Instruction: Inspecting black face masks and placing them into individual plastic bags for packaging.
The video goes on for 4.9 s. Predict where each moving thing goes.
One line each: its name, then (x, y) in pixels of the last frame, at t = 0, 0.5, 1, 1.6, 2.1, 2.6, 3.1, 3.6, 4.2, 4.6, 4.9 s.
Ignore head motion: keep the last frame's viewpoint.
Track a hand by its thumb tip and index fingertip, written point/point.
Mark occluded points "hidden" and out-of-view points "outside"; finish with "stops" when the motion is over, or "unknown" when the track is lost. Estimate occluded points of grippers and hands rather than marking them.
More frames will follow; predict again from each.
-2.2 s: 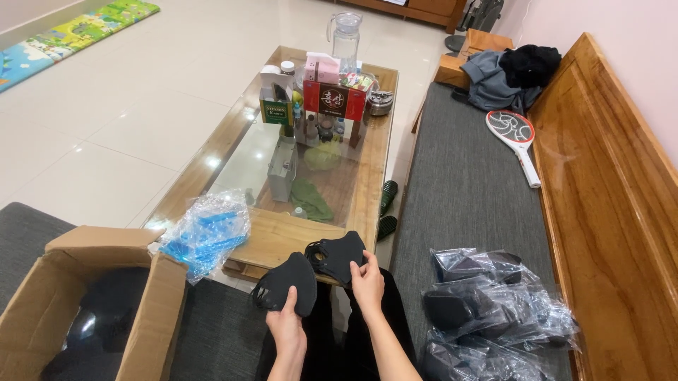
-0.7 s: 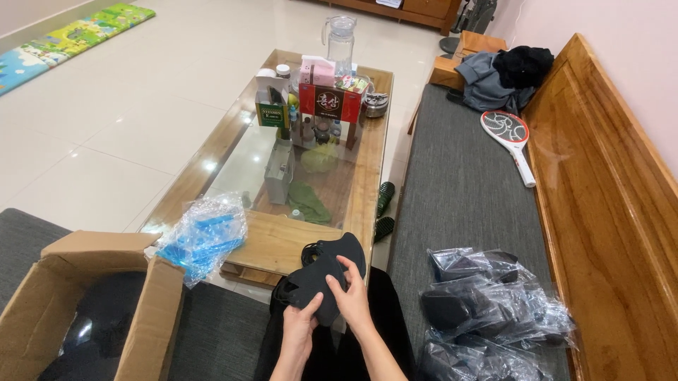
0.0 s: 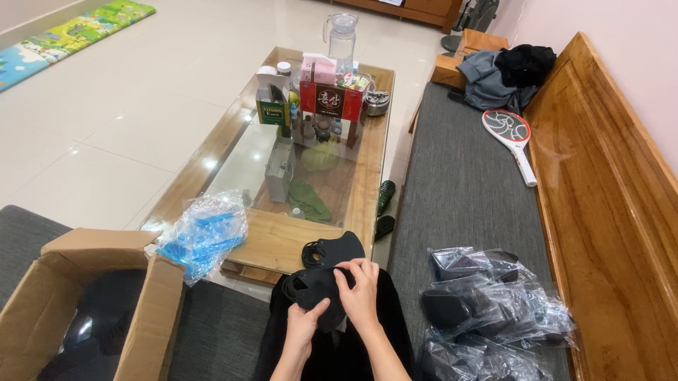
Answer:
stack of black face masks: (314, 295) (297, 291) (298, 289) (281, 285) (292, 285) (296, 285) (300, 285) (303, 286) (316, 292) stops
black face mask: (317, 290) (309, 280) (315, 269) (337, 259) (339, 258) (339, 258) (340, 258) (340, 257) stops
black face mask: hidden hidden hidden (281, 285) (292, 285) (296, 285) (300, 285) (303, 286) (316, 292) stops
left hand: (325, 303)/(326, 301) (312, 295)/(312, 297) (313, 295)/(311, 299) (283, 294)/(280, 308) (296, 294)/(299, 295) (299, 294)/(300, 294) (299, 291)/(305, 294) (304, 291)/(307, 290) (322, 298)/(318, 306) stops
right hand: (336, 274)/(338, 269) (319, 288)/(325, 282) (327, 279)/(325, 274) (352, 264)/(353, 264) (353, 264)/(361, 257) (352, 266)/(361, 255) (351, 265)/(361, 254) (351, 264)/(359, 253) (336, 268)/(338, 257) (336, 269)/(336, 266) (336, 270)/(337, 265)

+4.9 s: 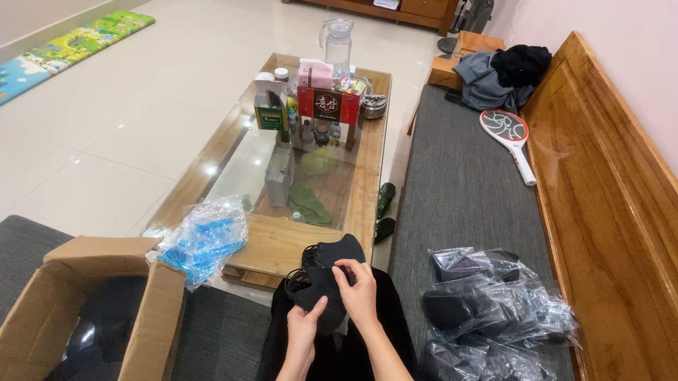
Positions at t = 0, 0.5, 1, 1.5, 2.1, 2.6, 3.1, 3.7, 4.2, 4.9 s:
stack of black face masks: (316, 295) (295, 292) (298, 294) (299, 294) (279, 290) (285, 292) (291, 290) (293, 292) (295, 292) (300, 292)
black face mask: (318, 292) (306, 281) (314, 270) (314, 269) (334, 259) stops
black face mask: hidden hidden hidden hidden (279, 290) (285, 292) (291, 290) (293, 292) (295, 292) (300, 292)
left hand: (322, 301)/(320, 308) (302, 294)/(301, 301) (309, 297)/(310, 297) (307, 297)/(305, 305) (277, 297)/(278, 308) (284, 297)/(282, 314) (290, 297)/(289, 313) (293, 297)/(297, 303) (294, 297)/(294, 312) (300, 297)/(301, 305)
right hand: (335, 272)/(335, 267) (318, 292)/(321, 283) (329, 282)/(331, 276) (327, 281)/(329, 275) (347, 264)/(351, 261) (350, 264)/(356, 260) (350, 265)/(360, 254) (350, 265)/(358, 255) (350, 266)/(358, 255) (334, 269)/(336, 260)

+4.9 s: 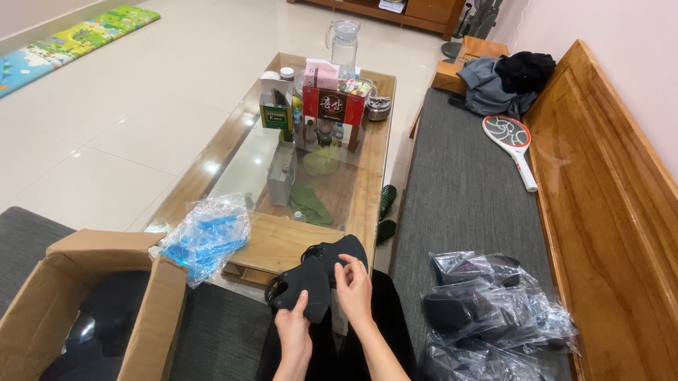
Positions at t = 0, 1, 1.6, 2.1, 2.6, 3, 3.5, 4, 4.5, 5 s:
stack of black face masks: (302, 290) (312, 293) (311, 295) (296, 293) (300, 292) (297, 294) (286, 290) (293, 290) stops
black face mask: (302, 290) (312, 293) (315, 290) (306, 282) (312, 272) (308, 276) (337, 260) stops
left hand: (302, 295)/(303, 302) (317, 296)/(318, 294) (318, 297)/(317, 292) (306, 294)/(306, 294) (310, 294)/(309, 295) (305, 294)/(305, 299) (285, 295)/(283, 313) (292, 295)/(294, 306) (297, 294)/(301, 298) (298, 294)/(299, 305)
right hand: (337, 268)/(339, 259) (328, 270)/(331, 256) (329, 271)/(332, 267) (318, 282)/(323, 278) (324, 278)/(327, 272) (321, 281)/(324, 273) (348, 260)/(349, 258) (349, 265)/(362, 251) stops

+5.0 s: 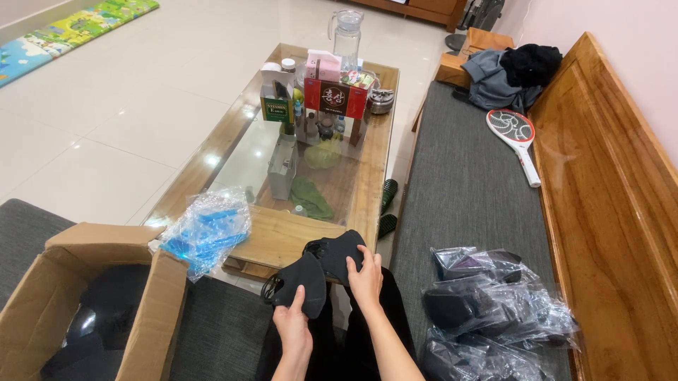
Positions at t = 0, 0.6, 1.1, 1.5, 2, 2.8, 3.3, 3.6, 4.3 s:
stack of black face masks: (299, 286) (302, 285) (310, 289) (314, 290) (313, 291) (301, 286) (297, 290) (298, 291) (290, 286)
black face mask: (299, 286) (302, 285) (310, 289) (314, 289) (314, 288) (304, 282) (304, 277) (306, 273) (336, 245)
left hand: (298, 290)/(299, 300) (300, 289)/(298, 305) (314, 290)/(316, 286) (318, 291)/(319, 292) (320, 293)/(310, 309) (306, 290)/(303, 303) (306, 290)/(301, 307) (306, 291)/(302, 305) (289, 291)/(288, 305)
right hand: (349, 260)/(359, 247) (347, 256)/(356, 245) (323, 264)/(327, 250) (325, 267)/(324, 260) (323, 267)/(327, 263) (318, 283)/(325, 280) (317, 287)/(323, 277) (317, 286)/(322, 276) (347, 254)/(346, 250)

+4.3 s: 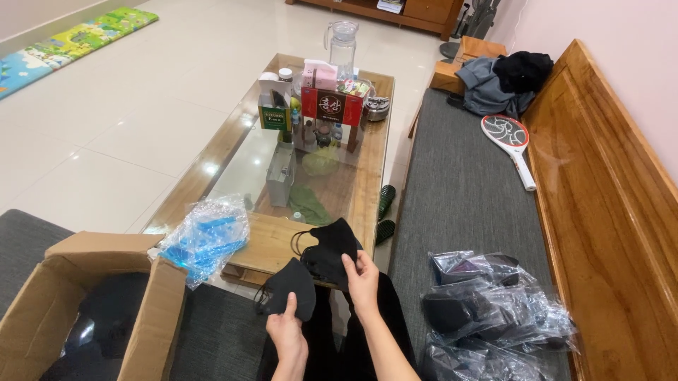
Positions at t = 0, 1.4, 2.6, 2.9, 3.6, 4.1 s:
stack of black face masks: (289, 291) (295, 289) (298, 291) (302, 291) (303, 290) (297, 290)
black face mask: (289, 291) (295, 289) (298, 291) (303, 290) (305, 287) (301, 285)
left hand: (288, 297)/(288, 310) (294, 295)/(295, 309) (297, 297)/(297, 311) (303, 298)/(305, 299) (308, 297)/(303, 317) (303, 297)/(305, 316)
right hand: (345, 258)/(344, 254) (349, 266)/(365, 253) (349, 266)/(354, 254) (326, 277)/(326, 268) (324, 284)/(328, 266) (318, 292)/(320, 269)

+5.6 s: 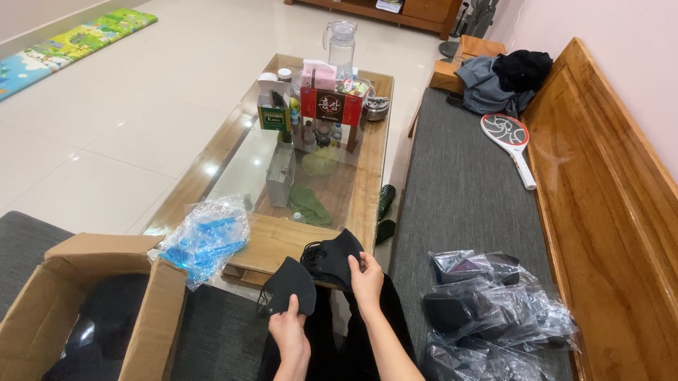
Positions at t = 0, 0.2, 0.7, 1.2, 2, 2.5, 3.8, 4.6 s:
stack of black face masks: (289, 288) (292, 287) (294, 288) (298, 287) (304, 288) (302, 288) (292, 283) (299, 285)
black face mask: (289, 288) (292, 287) (294, 288) (298, 287) (304, 288) (307, 283) (339, 255) (339, 258)
left hand: (291, 298)/(298, 300) (293, 298)/(298, 300) (296, 298)/(300, 295) (297, 297)/(299, 302) (303, 296)/(301, 308) (305, 297)/(300, 314) (291, 298)/(294, 305) (298, 299)/(301, 310)
right hand: (351, 258)/(355, 256) (352, 262)/(357, 261) (351, 260)/(361, 254) (353, 260)/(365, 250) (354, 268)/(354, 262) (324, 286)/(327, 268) (350, 262)/(355, 258) (351, 266)/(360, 254)

